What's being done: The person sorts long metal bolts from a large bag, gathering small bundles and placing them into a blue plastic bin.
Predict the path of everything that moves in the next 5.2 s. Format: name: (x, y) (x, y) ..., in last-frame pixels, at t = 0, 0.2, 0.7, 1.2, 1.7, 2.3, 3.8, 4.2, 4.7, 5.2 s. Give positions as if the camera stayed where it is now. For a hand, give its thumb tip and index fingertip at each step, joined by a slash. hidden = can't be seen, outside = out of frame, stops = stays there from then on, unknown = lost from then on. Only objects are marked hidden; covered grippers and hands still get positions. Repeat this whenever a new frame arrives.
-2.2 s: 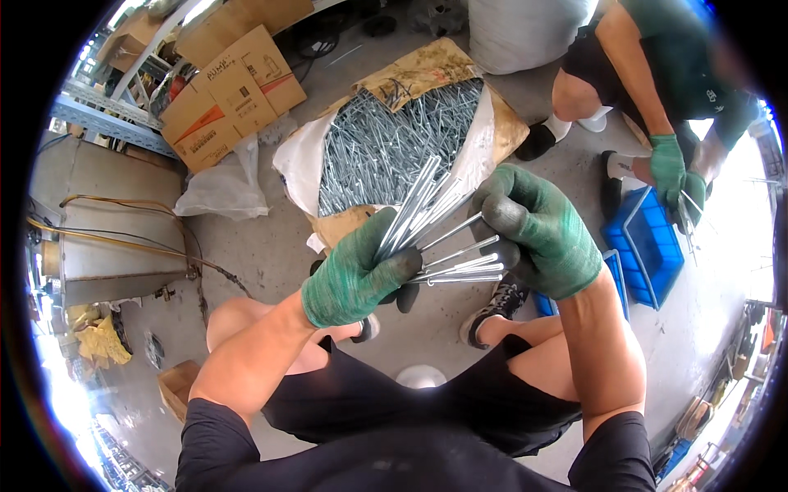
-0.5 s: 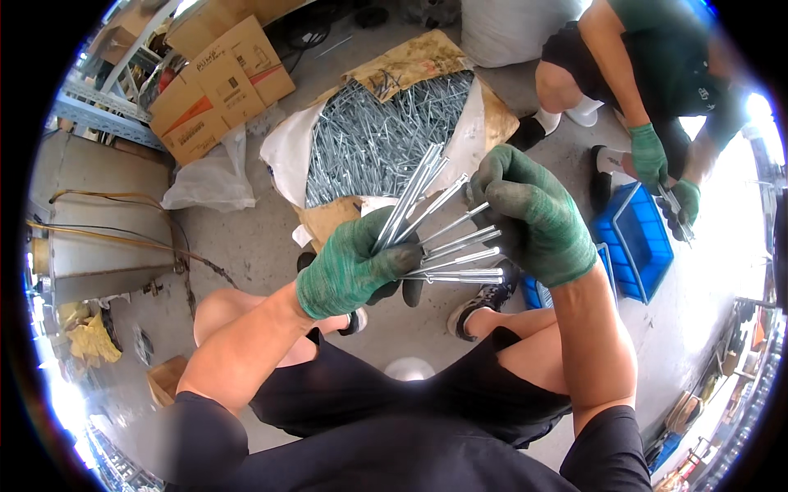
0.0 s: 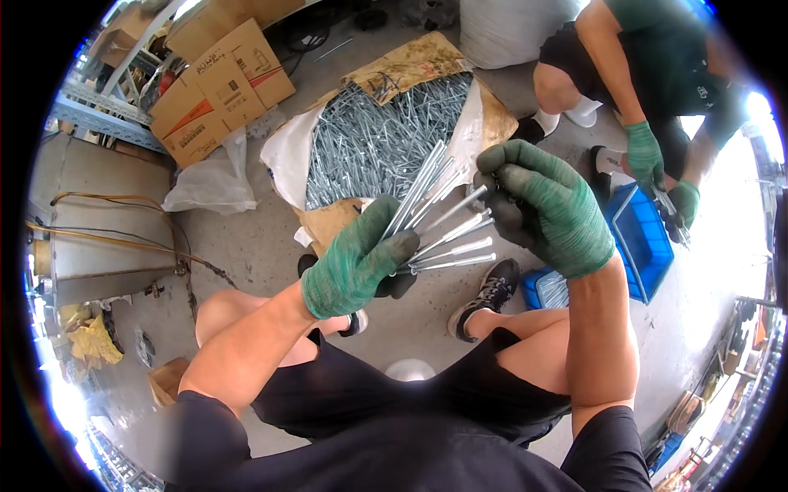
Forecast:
bundle of long metal bolts: (425, 224) (430, 226) (427, 228) (432, 228) (435, 226) (429, 225) (454, 250) stops
left hand: (390, 274)/(403, 227) (418, 268)/(418, 226) (426, 252)/(420, 230) (424, 249)/(415, 243) (424, 247)/(417, 238) (412, 247)/(407, 234) (436, 258)/(435, 254) stops
right hand: (514, 174)/(487, 165) (513, 171)/(490, 165) (511, 179)/(486, 177) (512, 179)/(491, 178) (506, 194)/(486, 190) (495, 195)/(478, 192) (514, 217)/(488, 211) (514, 215)/(486, 214) (512, 215)/(485, 216) (508, 208)/(486, 206)

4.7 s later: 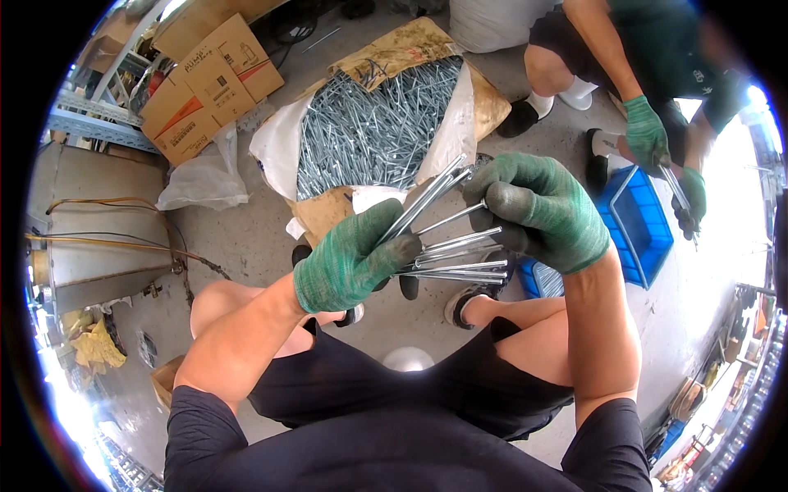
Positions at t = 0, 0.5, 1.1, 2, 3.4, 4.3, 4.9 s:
left hand: (413, 244)/(415, 242) (416, 242)/(419, 242) (405, 224)/(417, 211) (410, 256)/(413, 229) (410, 218)/(412, 222) (407, 230)/(416, 220) (414, 235)/(421, 249)
right hand: (497, 193)/(469, 196) (492, 187)/(469, 186) (511, 152)/(486, 146) (506, 156)/(480, 154) (505, 159)/(479, 148) (488, 170)/(456, 172) (510, 155)/(489, 140)

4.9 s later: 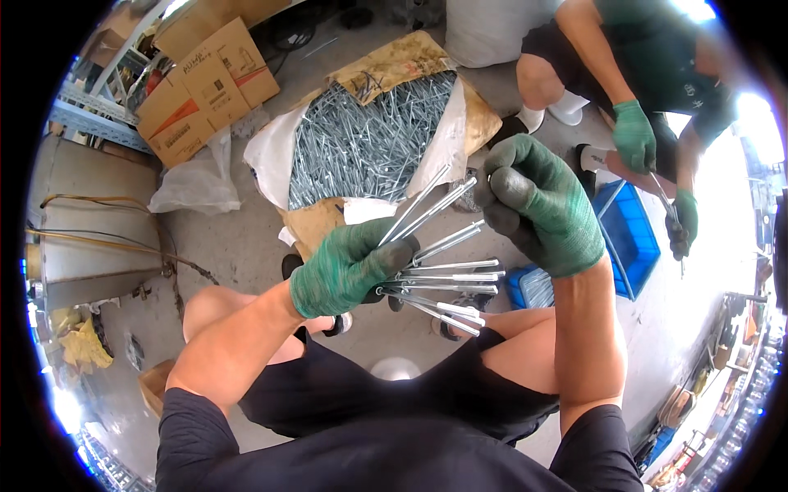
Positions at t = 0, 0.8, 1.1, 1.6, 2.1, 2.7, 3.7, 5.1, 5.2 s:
bundle of long metal bolts: (431, 256) (434, 262) (429, 263) (432, 265) (430, 263) (432, 265) (437, 277) (392, 211) (374, 195)
left hand: (405, 249)/(411, 262) (407, 251)/(412, 271) (404, 255)/(405, 276) (406, 259)/(406, 277) (405, 253)/(406, 276) (404, 254)/(404, 281) (413, 264)/(410, 290) (355, 204)/(380, 212) (331, 190)/(360, 198)
right hand: (500, 175)/(480, 160) (495, 181)/(470, 174) (491, 189)/(466, 176) (490, 176)/(468, 169) (482, 184)/(464, 174) (480, 189)/(459, 189) (478, 192)/(454, 190) (500, 152)/(503, 173) (499, 164)/(497, 181)

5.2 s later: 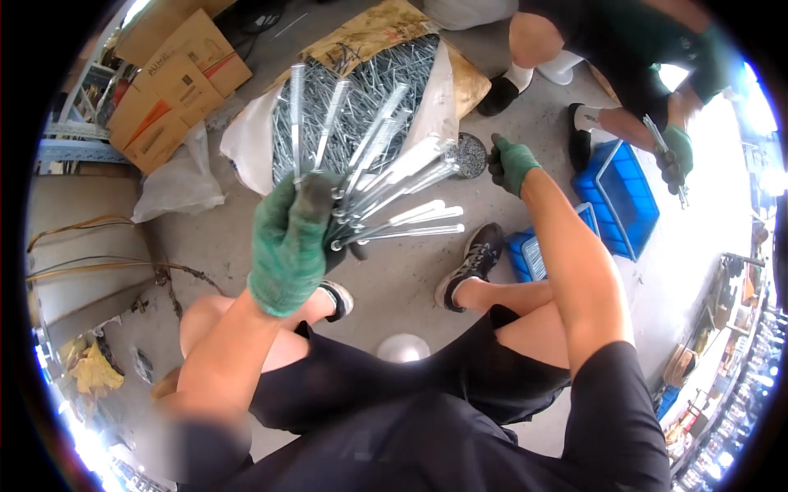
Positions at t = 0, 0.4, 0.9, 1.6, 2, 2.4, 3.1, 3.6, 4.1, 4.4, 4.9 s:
bundle of long metal bolts: (367, 182) (362, 170) (407, 182) (465, 289) (490, 290) (516, 256) (535, 272) (510, 250) (493, 240) (472, 187) (604, 272)
left hand: (317, 184)/(351, 185) (317, 164)/(343, 174) (363, 189)/(392, 194) (376, 298)/(424, 263) (402, 253)/(466, 233) (443, 240)/(483, 237) (446, 271)/(493, 232) (406, 211)/(445, 225) (373, 208)/(444, 210) (357, 196)/(428, 170) (311, 157)/(355, 156)
right hand: (493, 131)/(493, 148) (489, 149)/(483, 147) (456, 276)/(445, 151) (485, 374)/(439, 375) (522, 324)/(496, 317) (531, 258)/(509, 273) (541, 270)/(521, 260) (525, 253)/(502, 285) (488, 231)/(458, 263) (510, 221)/(460, 203) (605, 256)/(603, 261)

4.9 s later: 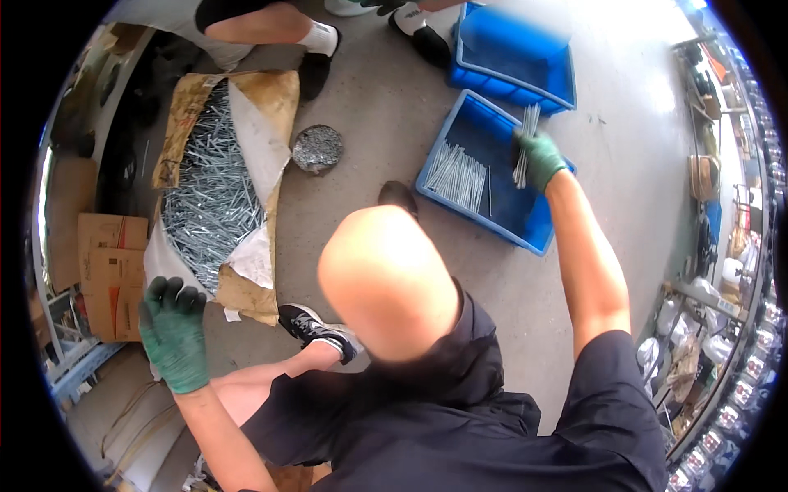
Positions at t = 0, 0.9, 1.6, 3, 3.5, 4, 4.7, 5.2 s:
bundle of long metal bolts: hidden hidden hidden hidden (196, 200) (217, 217) (217, 236) (207, 231)
left hand: (143, 304)/(163, 279) (209, 248)/(224, 237) (327, 306)/(329, 298) (359, 323)/(364, 301) (347, 315)/(351, 292) (338, 314)/(344, 298) (339, 310)/(347, 299) (326, 302)/(335, 297)
right hand: (514, 129)/(516, 134) (489, 208)/(497, 211) (355, 124)/(358, 126) (219, 205)/(222, 200) (207, 203)/(208, 192) (223, 209)/(224, 203) (235, 244)/(234, 221) (228, 221)/(226, 219)

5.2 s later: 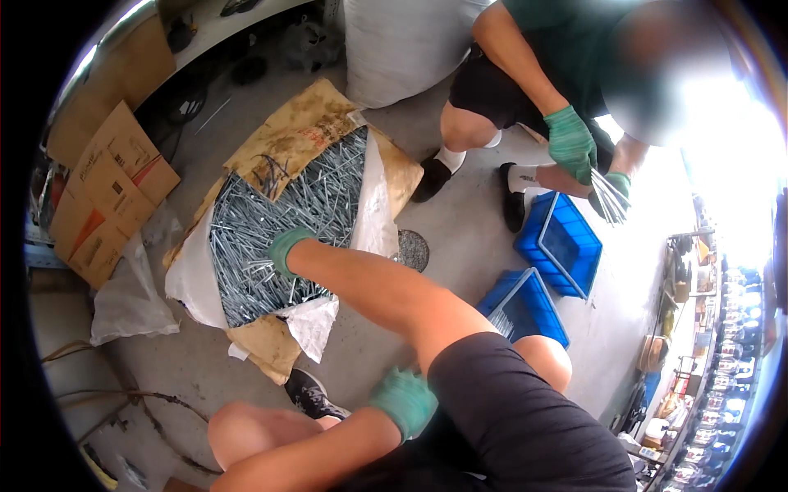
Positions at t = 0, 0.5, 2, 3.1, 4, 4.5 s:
bundle of long metal bolts: (262, 260) (285, 215) (395, 327) (379, 341) (349, 404) (366, 402)
left hand: (414, 405)/(413, 401) (415, 385)/(406, 371) (366, 302)/(380, 262) (376, 302)/(374, 257) (322, 358)/(338, 364) (365, 330)/(357, 331)
right hand: (294, 267)/(288, 261) (299, 238)/(310, 231) (389, 364)/(405, 384) (372, 385)/(388, 391) (336, 428)/(344, 432) (337, 426)/(360, 439)

